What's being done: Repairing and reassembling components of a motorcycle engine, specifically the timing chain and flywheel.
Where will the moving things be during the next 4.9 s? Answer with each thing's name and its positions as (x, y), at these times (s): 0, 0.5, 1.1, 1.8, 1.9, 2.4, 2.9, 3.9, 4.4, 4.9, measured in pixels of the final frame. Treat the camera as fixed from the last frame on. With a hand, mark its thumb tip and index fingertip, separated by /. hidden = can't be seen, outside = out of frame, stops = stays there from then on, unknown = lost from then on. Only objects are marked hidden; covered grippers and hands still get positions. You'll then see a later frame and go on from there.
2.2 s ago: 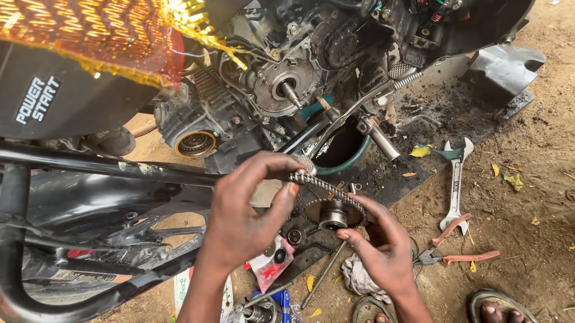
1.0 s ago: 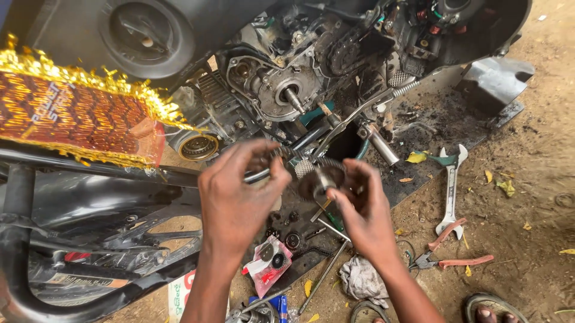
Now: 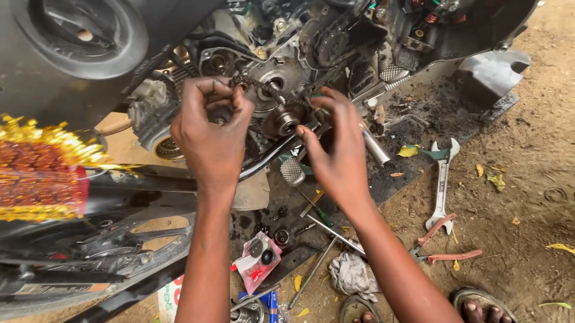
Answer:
large steel sprocket with hub: (287, 121) (276, 133) (276, 133) (275, 130) (274, 130) (274, 117) (275, 110) (267, 107) stops
dark chain loop with small sprocket: (262, 89) (244, 104) (257, 93) (254, 96) (252, 97) (255, 89) (251, 79) (242, 84) stops
left hand: (239, 93)/(227, 90) (224, 99)/(213, 95) (234, 94)/(222, 90) (235, 100)/(220, 88) (234, 101)/(222, 86) (230, 97)/(223, 83) (227, 88)/(218, 74) (217, 93)/(201, 86) (207, 94)/(198, 90) (222, 95)/(213, 88)
right hand: (296, 129)/(312, 106) (487, 156)/(521, 151) (272, 144)/(289, 122) (277, 141)/(292, 123) (273, 141)/(289, 123) (278, 130)/(290, 112) (274, 124)/(286, 104) (266, 125)/(280, 103) stops

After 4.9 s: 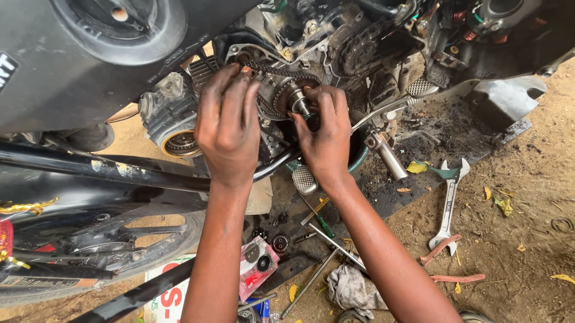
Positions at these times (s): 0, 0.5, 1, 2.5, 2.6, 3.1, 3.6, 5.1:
large steel sprocket with hub: (294, 98) (294, 97) (293, 96) (293, 94) (291, 95) (271, 104) stops
dark chain loop with small sprocket: (274, 71) (274, 71) (274, 71) (271, 68) (270, 69) (260, 71) (253, 70) (260, 73)
left hand: (254, 83)/(246, 74) (253, 79)/(245, 70) (255, 80)/(245, 75) (252, 76)/(237, 74) (253, 76)/(223, 69) (254, 80)/(226, 59) (249, 79)/(230, 64) (247, 93)/(224, 62)
right hand: (292, 116)/(309, 95) (291, 117)/(308, 95) (293, 114)/(306, 94) (301, 116)/(308, 96) (291, 116)/(308, 95) (269, 71)/(271, 44) (263, 65)/(265, 45) (265, 100)/(272, 92)

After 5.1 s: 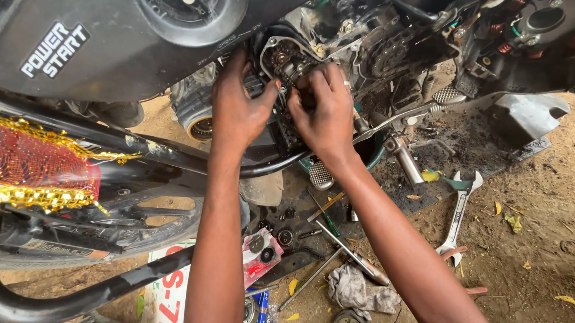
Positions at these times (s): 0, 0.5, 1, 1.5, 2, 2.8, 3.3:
large steel sprocket with hub: (305, 95) (319, 92) (320, 88) (320, 88) (322, 86) (300, 96) (300, 96)
dark chain loop with small sprocket: (295, 65) (300, 63) (300, 60) (301, 57) (303, 56) (291, 58) (291, 58)
left hand: (278, 84)/(259, 51) (282, 73)/(238, 47) (270, 67)/(262, 48) (270, 66)/(262, 44) (274, 64)/(260, 45) (275, 65)/(266, 47) (276, 67)/(267, 51)
right hand: (297, 92)/(305, 86) (336, 88)/(339, 84) (347, 94)/(348, 86) (313, 115)/(337, 86) (320, 105)/(336, 88) (299, 54)/(305, 34) (297, 58)/(304, 40)

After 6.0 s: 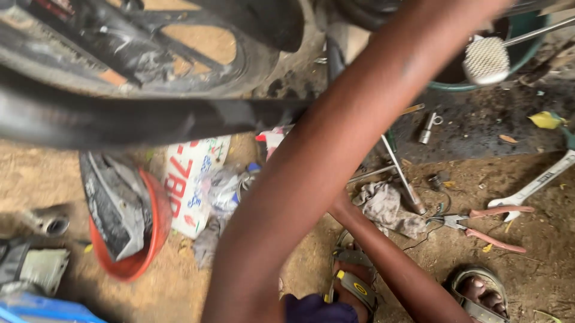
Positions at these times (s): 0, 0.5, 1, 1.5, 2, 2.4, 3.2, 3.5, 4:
right hand: (307, 186)/(313, 166) (308, 195)/(307, 190) (312, 199)/(309, 194) (285, 208)/(278, 197) outside outside outside outside outside

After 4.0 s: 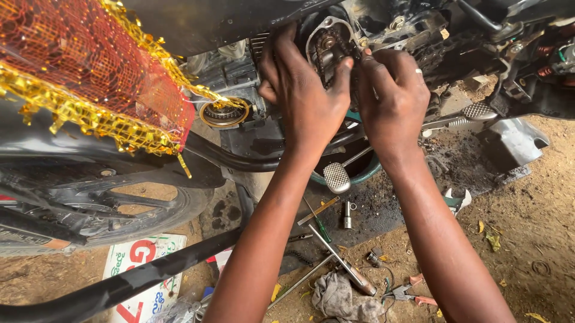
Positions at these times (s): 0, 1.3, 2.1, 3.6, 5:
small metal chain guide: (361, 54) (374, 58) (369, 51) hidden hidden
left hand: (351, 65)/(293, 25) (357, 68)/(290, 38) (351, 68)/(287, 33) (329, 79)/(287, 31) outside
right hand: (362, 65)/(366, 61) (381, 54)/(386, 48) (381, 56)/(385, 48) (386, 93)/(394, 63) unknown

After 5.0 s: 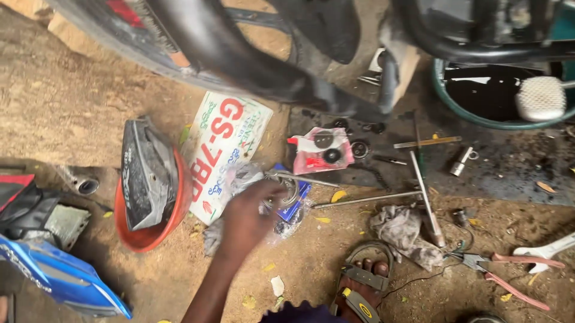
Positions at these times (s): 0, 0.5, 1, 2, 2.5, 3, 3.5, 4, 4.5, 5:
round flywheel with puller rod: (282, 189) (273, 199) (279, 218) (283, 213) (261, 211) (315, 226) hidden hidden hidden hidden
flat blue box: (291, 197) (291, 197) (273, 209) (278, 204) (333, 216) stops
left hand: (285, 199)/(286, 192) (267, 223)/(269, 215) (266, 246)/(275, 235) (274, 241)/(279, 227) (260, 232)/(261, 222) (319, 236)/(324, 221) outside outside outside outside

